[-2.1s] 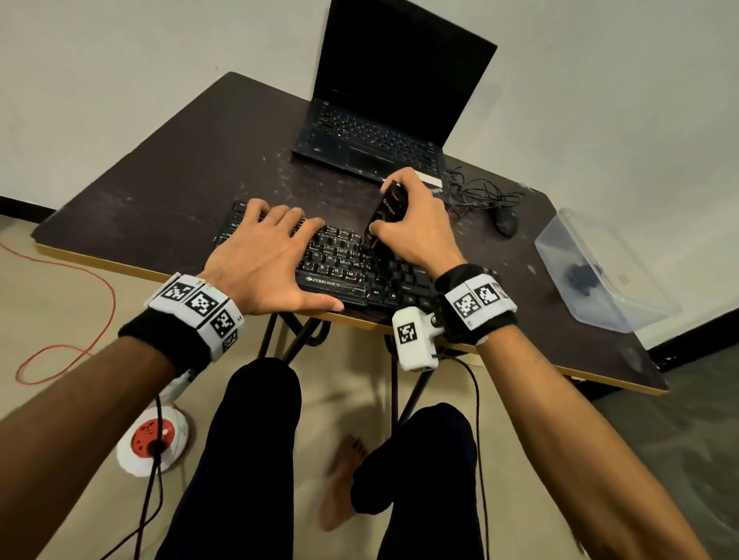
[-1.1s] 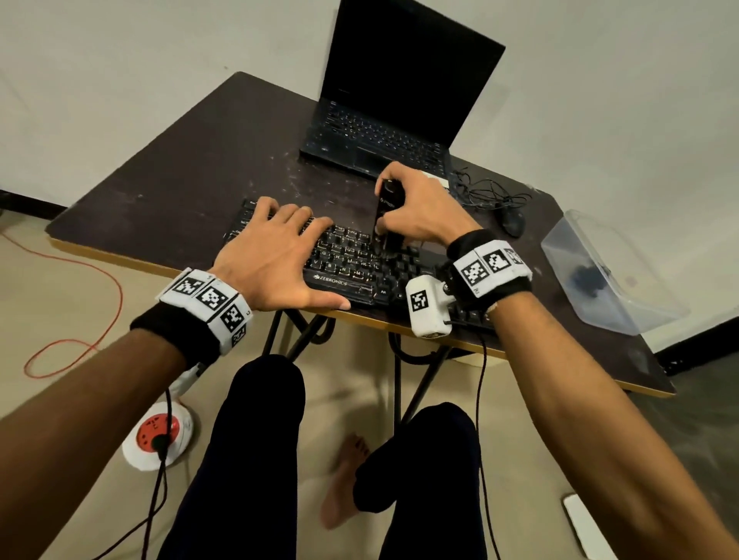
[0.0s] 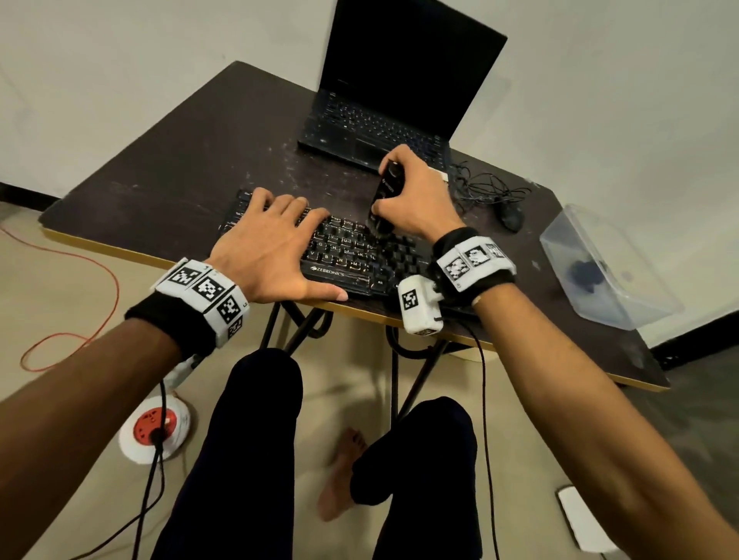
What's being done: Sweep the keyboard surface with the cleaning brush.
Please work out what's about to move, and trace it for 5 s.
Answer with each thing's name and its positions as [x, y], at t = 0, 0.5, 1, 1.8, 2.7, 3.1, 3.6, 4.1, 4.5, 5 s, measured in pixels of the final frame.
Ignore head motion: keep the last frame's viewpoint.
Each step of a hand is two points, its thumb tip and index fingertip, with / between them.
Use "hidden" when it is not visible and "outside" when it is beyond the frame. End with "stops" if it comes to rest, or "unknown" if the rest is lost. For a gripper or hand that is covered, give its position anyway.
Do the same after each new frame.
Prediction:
black cleaning brush: [388, 195] [390, 205] [388, 217] [386, 216] [390, 218] [394, 207] [388, 208] [391, 221] [395, 213] [396, 218]
right hand: [378, 208]/[380, 176] [381, 219]/[379, 189] [381, 230]/[382, 196] [376, 228]/[380, 195] [379, 230]/[383, 197] [383, 218]/[388, 187] [380, 220]/[385, 189] [379, 233]/[385, 200] [384, 224]/[392, 192] [384, 230]/[392, 197]

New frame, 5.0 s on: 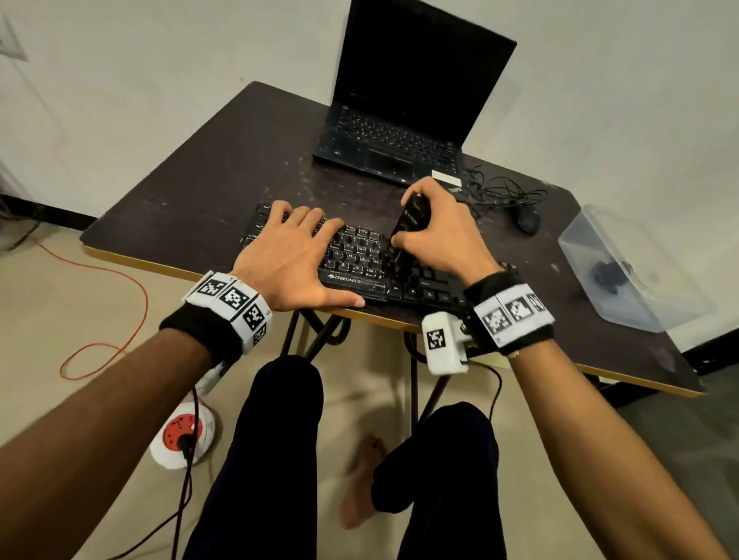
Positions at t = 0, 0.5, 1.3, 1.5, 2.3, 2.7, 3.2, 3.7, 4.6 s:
black cleaning brush: [411, 225] [405, 230] [410, 244] [406, 250] [410, 248] [403, 266] [402, 264] [405, 258] [409, 236]
right hand: [400, 237]/[406, 205] [394, 241]/[400, 207] [394, 258]/[402, 223] [392, 265]/[397, 231] [397, 263]/[404, 228] [392, 278]/[400, 244] [388, 275]/[401, 242] [389, 273]/[400, 237] [399, 245]/[407, 211]

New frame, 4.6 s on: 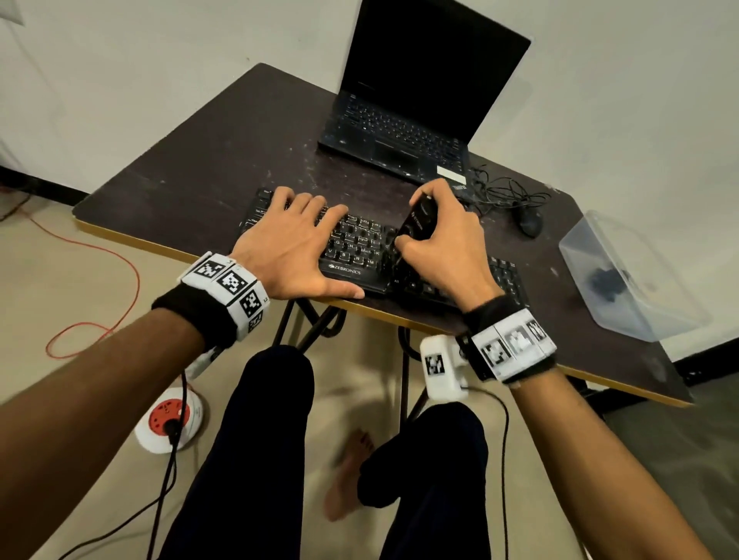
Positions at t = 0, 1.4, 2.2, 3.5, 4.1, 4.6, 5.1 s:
black cleaning brush: [415, 231] [420, 237] [387, 242] [393, 229] [397, 223] [402, 209] [405, 217]
right hand: [403, 239]/[413, 205] [411, 247]/[416, 215] [376, 254]/[382, 219] [384, 241]/[391, 208] [389, 234]/[395, 203] [387, 215]/[399, 185] [392, 224]/[401, 193]

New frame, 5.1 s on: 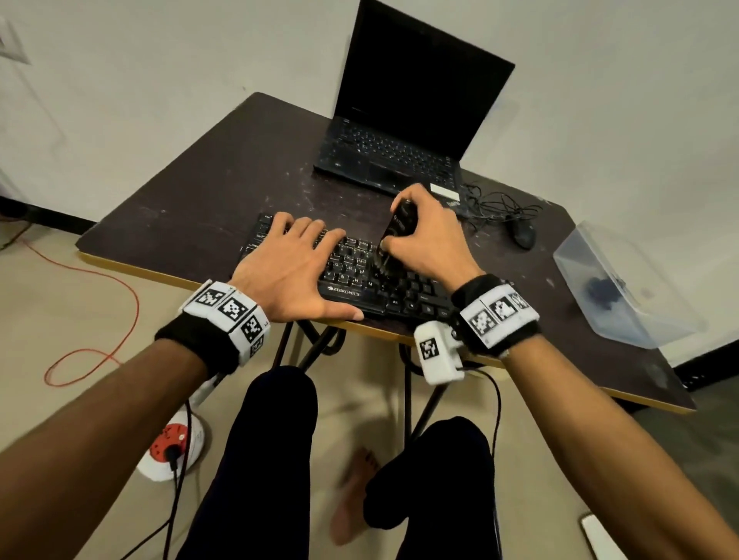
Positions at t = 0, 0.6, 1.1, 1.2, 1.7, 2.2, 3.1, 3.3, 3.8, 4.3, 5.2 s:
black cleaning brush: [398, 232] [408, 220] [395, 211] [389, 211] [384, 209] [381, 216] [383, 211] [381, 216] [380, 224] [373, 215] [375, 210]
right hand: [387, 240]/[394, 209] [399, 229]/[405, 201] [387, 222]/[391, 195] [381, 220]/[386, 194] [379, 223]/[376, 195] [375, 231]/[372, 200] [377, 219]/[382, 193] [374, 219]/[383, 193] [371, 219]/[381, 201] [367, 212]/[370, 200] [366, 208]/[370, 195]

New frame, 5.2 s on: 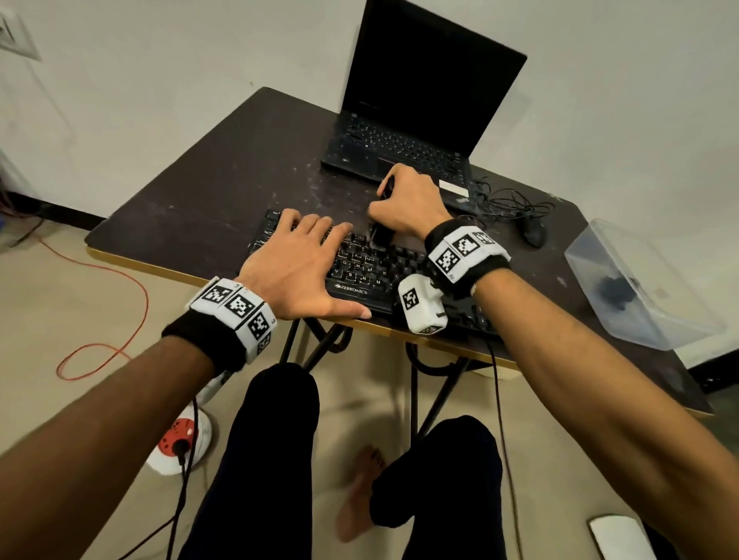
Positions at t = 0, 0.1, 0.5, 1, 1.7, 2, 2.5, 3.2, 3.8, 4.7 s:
black cleaning brush: [385, 210] [380, 217] [385, 211] [386, 212] [383, 211] [383, 211] [389, 215] [385, 228] stops
right hand: [375, 207]/[379, 195] [371, 216]/[374, 203] [376, 211]/[381, 197] [378, 210]/[382, 196] [375, 216]/[375, 201] [379, 212]/[380, 197] [382, 214]/[385, 200] [376, 234]/[378, 214] [377, 225]/[376, 210] [378, 231]/[378, 211]

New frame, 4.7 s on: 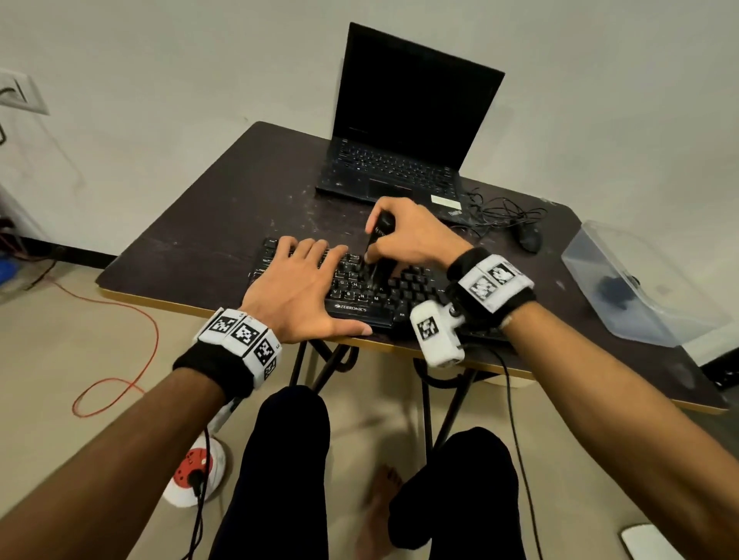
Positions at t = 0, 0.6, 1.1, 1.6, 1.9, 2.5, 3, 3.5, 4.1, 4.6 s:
black cleaning brush: [382, 241] [377, 237] [379, 258] [388, 260] [381, 264] [378, 267] [373, 275] [384, 270] [360, 288] [369, 285]
left hand: [370, 327]/[339, 248] [370, 326]/[339, 247] [371, 327]/[341, 247] [370, 325]/[339, 246] [369, 328]/[339, 247] [370, 330]/[340, 247] [369, 330]/[338, 249] [369, 328]/[339, 247] [309, 323]/[294, 241] [307, 321]/[296, 239]
right hand: [374, 250]/[373, 231] [369, 242]/[366, 228] [374, 261]/[371, 244] [381, 264]/[381, 245] [371, 274]/[372, 251] [366, 273]/[366, 254] [361, 282]/[360, 260] [367, 283]/[370, 259] [353, 292]/[354, 267] [362, 289]/[362, 266]

